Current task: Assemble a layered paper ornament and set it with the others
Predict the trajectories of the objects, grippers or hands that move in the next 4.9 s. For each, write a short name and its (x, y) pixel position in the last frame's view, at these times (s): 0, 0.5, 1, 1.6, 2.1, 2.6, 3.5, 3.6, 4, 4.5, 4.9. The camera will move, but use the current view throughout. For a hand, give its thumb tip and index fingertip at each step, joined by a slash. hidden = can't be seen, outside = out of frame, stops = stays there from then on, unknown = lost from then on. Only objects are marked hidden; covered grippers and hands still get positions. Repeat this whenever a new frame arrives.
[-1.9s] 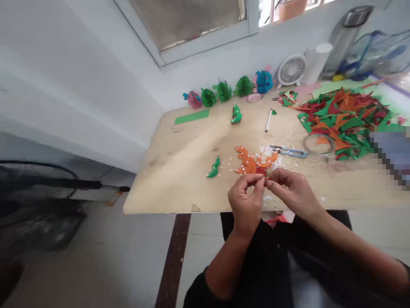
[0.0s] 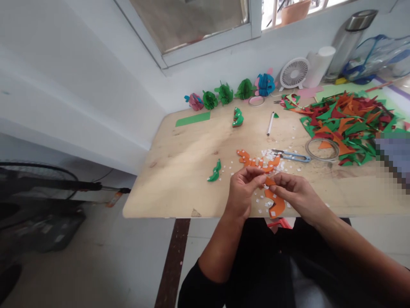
layered orange, green and red paper ornament: (274, 197) (274, 186) (274, 184) (276, 188) (278, 193) (278, 195) (280, 177) (280, 177) (279, 174) (281, 167) (279, 167)
left hand: (269, 177)/(264, 174) (273, 184)/(269, 183) (269, 185)/(265, 179) (276, 196)/(280, 199) (278, 200)/(282, 204) (279, 203)/(280, 205) (257, 193)/(264, 193) (260, 191)/(260, 194) (274, 189)/(269, 186) (274, 183)/(271, 180) (273, 184)/(276, 182)
right hand: (267, 185)/(269, 190) (275, 178)/(275, 179) (274, 187)/(279, 193) (279, 199)/(284, 206) (283, 205)/(284, 207) (283, 207)/(283, 210) (283, 186)/(284, 188) (283, 184)/(284, 186) (281, 182)/(283, 184) (277, 183)/(275, 183) (276, 181)/(276, 183)

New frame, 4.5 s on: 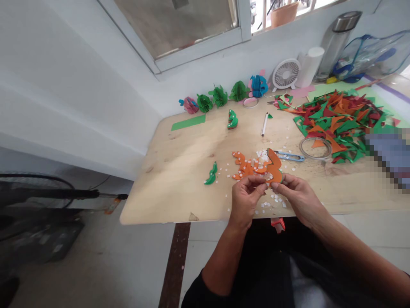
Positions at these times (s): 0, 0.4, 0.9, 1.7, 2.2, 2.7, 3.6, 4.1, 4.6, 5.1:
layered orange, green and red paper ornament: (274, 168) (273, 168) (273, 168) (275, 168) (277, 169) (271, 183) (275, 189) (270, 184) (271, 186) (273, 186)
wavy orange paper cutout: hidden hidden hidden hidden hidden (248, 171) (249, 173) (238, 170) (251, 171) (251, 171)
left hand: (268, 184)/(266, 181) (267, 186)/(270, 183) (268, 183)/(271, 182) (255, 186)/(259, 181) (258, 184)/(261, 186) (265, 187)/(265, 184) (243, 177)/(244, 178) (228, 175)/(229, 171) (259, 196)/(266, 194) (258, 204)/(273, 195)
right hand: (271, 184)/(269, 184) (270, 182)/(270, 184) (271, 182)/(271, 185) (272, 181)/(272, 182) (273, 183)/(275, 184) (270, 200)/(267, 203) (273, 189)/(272, 194) (268, 185)/(267, 188) (271, 188)/(269, 188) (273, 188)/(274, 191)

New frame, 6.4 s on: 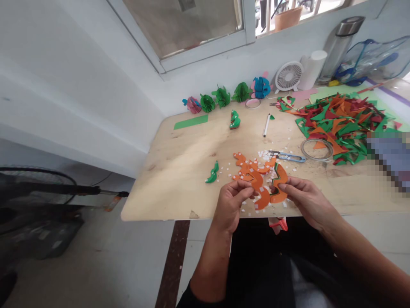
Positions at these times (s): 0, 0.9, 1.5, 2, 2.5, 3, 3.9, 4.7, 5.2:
layered orange, green and red paper ornament: (279, 184) (274, 188) (270, 188) (270, 188) (268, 187) (265, 189) (259, 191) stops
left hand: (256, 189)/(254, 189) (270, 191)/(269, 194) (267, 187)/(266, 186) (267, 187)/(264, 187) (266, 190)/(262, 178) (266, 192)/(265, 180) (260, 197)/(259, 187) (262, 192)/(258, 194) (263, 187)/(258, 188)
right hand: (278, 185)/(275, 189) (271, 190)/(272, 196) (269, 188)/(264, 190) (274, 183)/(268, 189) (268, 189)/(269, 194) (268, 190)/(268, 192) (259, 193)/(258, 200) (258, 196)/(252, 195) (260, 193)/(252, 192)

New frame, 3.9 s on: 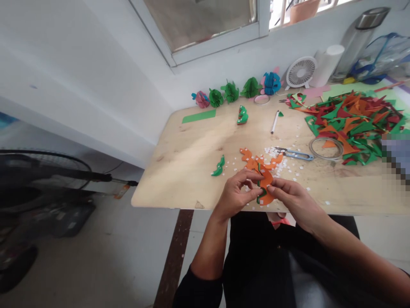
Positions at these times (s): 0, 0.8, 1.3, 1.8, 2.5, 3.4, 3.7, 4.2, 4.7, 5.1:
layered orange, green and red paper ornament: (265, 185) (266, 187) (265, 184) (265, 190) (265, 183) (268, 182) (270, 182) (273, 183) (270, 180) (270, 181)
left hand: (265, 191)/(264, 181) (267, 186)/(263, 188) (269, 182)/(263, 182) (261, 182)/(259, 180) (268, 184)/(266, 171) (272, 182)/(269, 170) (273, 183)/(272, 169) (276, 185)/(276, 172) stops
right hand: (265, 187)/(263, 194) (263, 189)/(257, 189) (265, 187)/(257, 187) (264, 193)/(256, 190) (270, 193)/(261, 190) (271, 177)/(268, 176) (271, 175)/(270, 176) (274, 173)/(274, 179) (276, 179)/(273, 180) (277, 178)/(273, 183)

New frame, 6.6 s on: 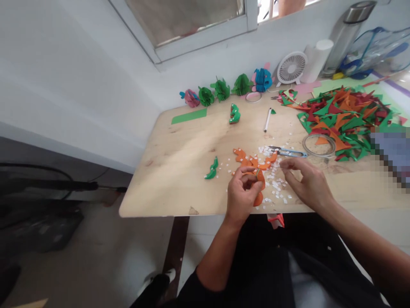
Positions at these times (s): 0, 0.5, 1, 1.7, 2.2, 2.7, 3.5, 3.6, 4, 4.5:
layered orange, green and red paper ornament: (258, 186) (260, 179) (263, 177) (264, 170) (265, 172) (258, 175) (263, 176) (263, 176) (263, 172) (266, 175)
left hand: (263, 183)/(256, 171) (263, 172)/(252, 165) (258, 176)/(255, 170) (259, 180)/(260, 177) (261, 181)/(261, 179) (256, 176)/(254, 174) (261, 176)/(259, 177) (260, 176)/(259, 175) (265, 184)/(269, 180) (266, 182)/(268, 185)
right hand: (286, 170)/(281, 170) (271, 181)/(264, 179) (265, 183)/(269, 190) (266, 182)/(269, 190) (265, 181)/(268, 188) (271, 181)/(269, 182) (261, 182)/(266, 187) (261, 184)/(267, 187) (266, 183)/(268, 189) (269, 185)/(272, 192)

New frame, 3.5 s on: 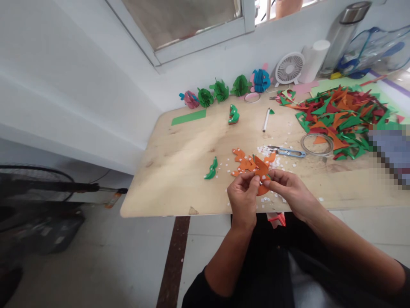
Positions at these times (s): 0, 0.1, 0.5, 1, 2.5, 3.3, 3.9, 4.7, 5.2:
layered orange, green and red paper ornament: (261, 175) (261, 175) (262, 171) (264, 174) (263, 172) (264, 176) (269, 166) (271, 159) (270, 158)
left hand: (260, 175)/(258, 176) (259, 175)/(258, 174) (264, 183)/(268, 179) (264, 181)/(267, 184) (262, 181)/(264, 182) (262, 182)/(263, 184) (243, 179)/(245, 176) (267, 175)/(265, 173) (263, 176)/(265, 173)
right hand: (260, 181)/(264, 186) (259, 182)/(265, 186) (265, 182)/(267, 187) (267, 184)/(271, 191) (267, 181)/(267, 186) (264, 185)/(267, 190) (270, 174)/(275, 180) (269, 175)/(267, 175) (268, 173)/(268, 175)

